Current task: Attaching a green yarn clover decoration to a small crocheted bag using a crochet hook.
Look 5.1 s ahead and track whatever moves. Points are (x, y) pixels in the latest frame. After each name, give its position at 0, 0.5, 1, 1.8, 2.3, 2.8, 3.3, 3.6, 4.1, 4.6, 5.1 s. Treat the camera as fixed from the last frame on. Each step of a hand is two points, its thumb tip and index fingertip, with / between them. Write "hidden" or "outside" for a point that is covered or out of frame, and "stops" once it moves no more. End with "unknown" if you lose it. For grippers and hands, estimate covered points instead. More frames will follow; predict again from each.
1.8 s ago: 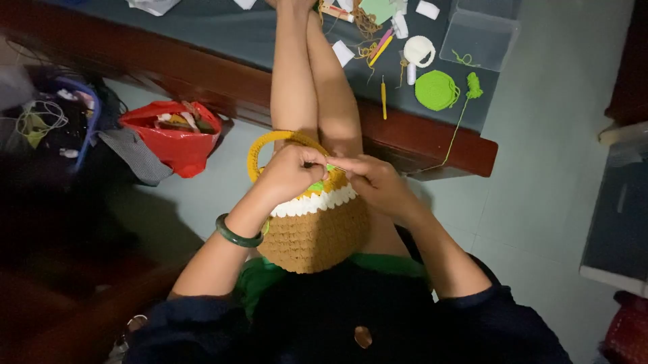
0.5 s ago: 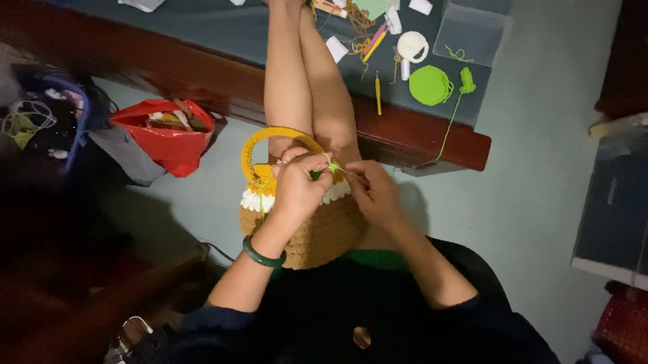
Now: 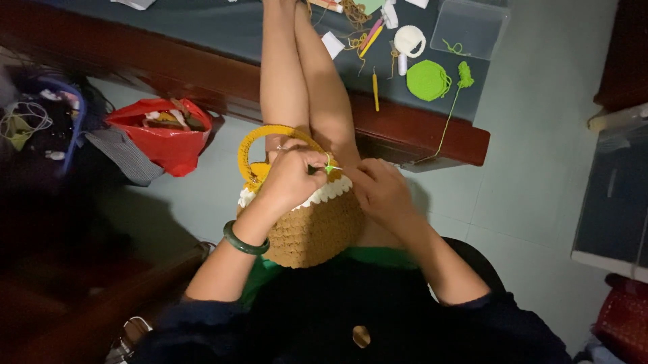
right hand: (356, 176)/(348, 173) (355, 179)/(350, 174) (354, 180)/(342, 161) (353, 172)/(336, 158) (353, 177)/(334, 171) (349, 182)/(342, 173) (346, 180)/(332, 168) (346, 177)/(330, 163) (344, 176)/(334, 160) (339, 173)/(332, 164) (352, 175)/(339, 166)

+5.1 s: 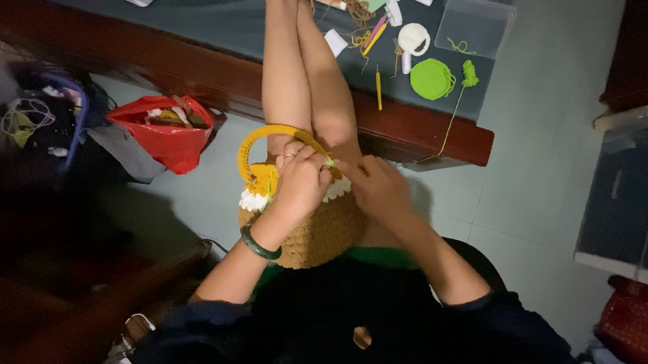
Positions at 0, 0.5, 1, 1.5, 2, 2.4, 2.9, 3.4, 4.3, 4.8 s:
left hand: (326, 171)/(324, 172) (327, 172)/(328, 174) (331, 169)/(329, 150) (329, 175)/(329, 156) (327, 178)/(331, 161) (328, 177)/(337, 160) (327, 177)/(336, 163) (325, 175)/(332, 162) stops
right hand: (354, 175)/(341, 166) (354, 176)/(337, 158) (341, 175)/(334, 163) (346, 174)/(344, 165) (354, 181)/(346, 173) (361, 181)/(352, 179) (356, 179)/(347, 176) (358, 177)/(355, 180) (344, 170)/(335, 157) (352, 175)/(339, 158)

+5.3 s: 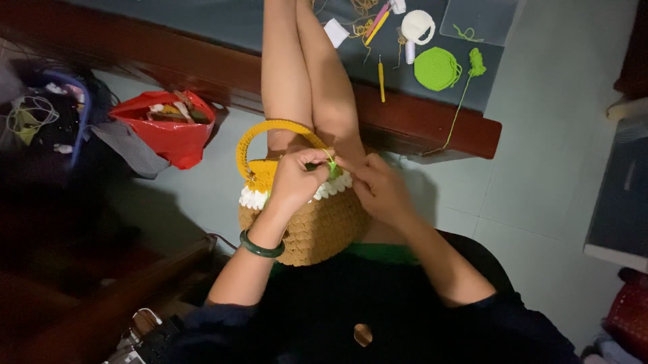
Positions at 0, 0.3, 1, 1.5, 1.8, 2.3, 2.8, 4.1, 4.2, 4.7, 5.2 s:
green yarn clover decoration: (332, 170) (332, 170) (330, 167) (329, 169) (330, 168) (329, 165) (326, 163) (330, 157) (331, 158) (330, 164) (335, 165)
left hand: (330, 169)/(335, 158) (329, 168)/(334, 158) (329, 173)/(332, 162) (324, 171)/(328, 165) (325, 171)/(327, 166) (327, 171)/(327, 166) (323, 172)/(322, 171) (333, 168)/(333, 146) (332, 167)/(334, 145) (332, 166)/(324, 144) (331, 165)/(334, 149)
right hand: (356, 173)/(343, 166) (360, 177)/(340, 162) (357, 174)/(343, 157) (357, 177)/(336, 167) (354, 179)/(345, 174) (351, 177)/(339, 170) (349, 179)/(334, 169) (348, 170)/(338, 158) (348, 172)/(337, 159) (341, 167)/(336, 151) (354, 171)/(342, 153)

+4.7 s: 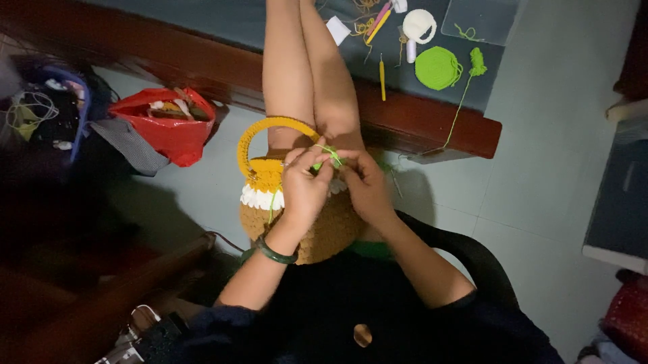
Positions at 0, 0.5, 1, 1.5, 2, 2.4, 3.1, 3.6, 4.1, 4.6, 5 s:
left hand: (331, 164)/(324, 141) (331, 162)/(334, 147) (331, 169)/(335, 158) (336, 171)/(338, 159) (335, 166)/(342, 153) (334, 174)/(338, 158) (330, 169)/(332, 151) (328, 171)/(336, 158) (329, 174)/(338, 163) (336, 168)/(342, 155) (327, 170)/(343, 152)
right hand: (341, 164)/(336, 149) (354, 168)/(342, 150) (353, 171)/(342, 160) (353, 171)/(341, 152) (351, 171)/(338, 156) (351, 176)/(339, 161) (351, 170)/(346, 159) (354, 170)/(350, 168) (361, 174)/(354, 173) (357, 160)/(345, 146) (352, 160)/(340, 147)

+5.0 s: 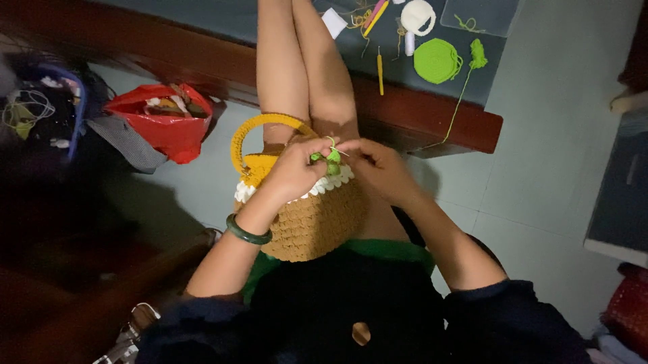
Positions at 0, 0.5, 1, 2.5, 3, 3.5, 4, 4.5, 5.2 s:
metal-tipped crochet hook: (344, 154) (340, 159) (339, 164) (339, 167) (341, 162) (343, 166) (349, 154) (342, 160) (342, 167)
left hand: (323, 167)/(339, 148) (325, 164)/(336, 149) (317, 167)/(331, 158) (329, 167)/(332, 145) (331, 168)/(333, 153) (333, 167)/(333, 156) (334, 167)/(333, 135) (326, 162)/(325, 138) (330, 168)/(327, 155)
right hand: (349, 156)/(336, 143) (351, 164)/(335, 155) (353, 168)/(343, 163) (350, 171)/(336, 161) (346, 167)/(341, 156) (342, 170)/(339, 156) (352, 158)/(346, 146) (345, 165)/(341, 150) (346, 168)/(340, 158)

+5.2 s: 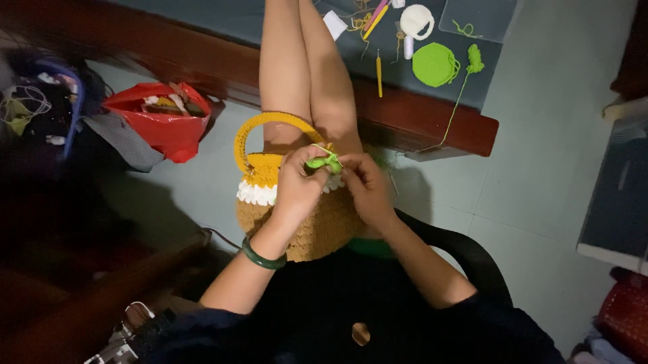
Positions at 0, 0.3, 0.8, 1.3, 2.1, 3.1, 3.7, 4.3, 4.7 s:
green yarn clover decoration: (326, 163) (330, 161) (337, 160) (323, 176) (321, 176) (319, 181) (311, 191) (314, 184) (313, 181)
metal-tipped crochet hook: (342, 167) (346, 160) (348, 155) (337, 175) (337, 175) (336, 175) (329, 188) (335, 183) (332, 174)
left hand: (330, 168)/(328, 155) (334, 169)/(330, 148) (332, 162)/(341, 137) (315, 179)/(333, 152) (327, 177)/(331, 161) (321, 181)/(328, 151) (306, 193)/(327, 175) (313, 182)/(328, 167) (300, 184)/(319, 161)
right hand: (345, 168)/(340, 158) (356, 166)/(345, 153) (368, 171)/(352, 152) (356, 187)/(337, 173) (354, 182)/(332, 164) (345, 178)/(339, 162) (347, 189)/(334, 183) (346, 188)/(334, 175) (338, 177)/(321, 156)

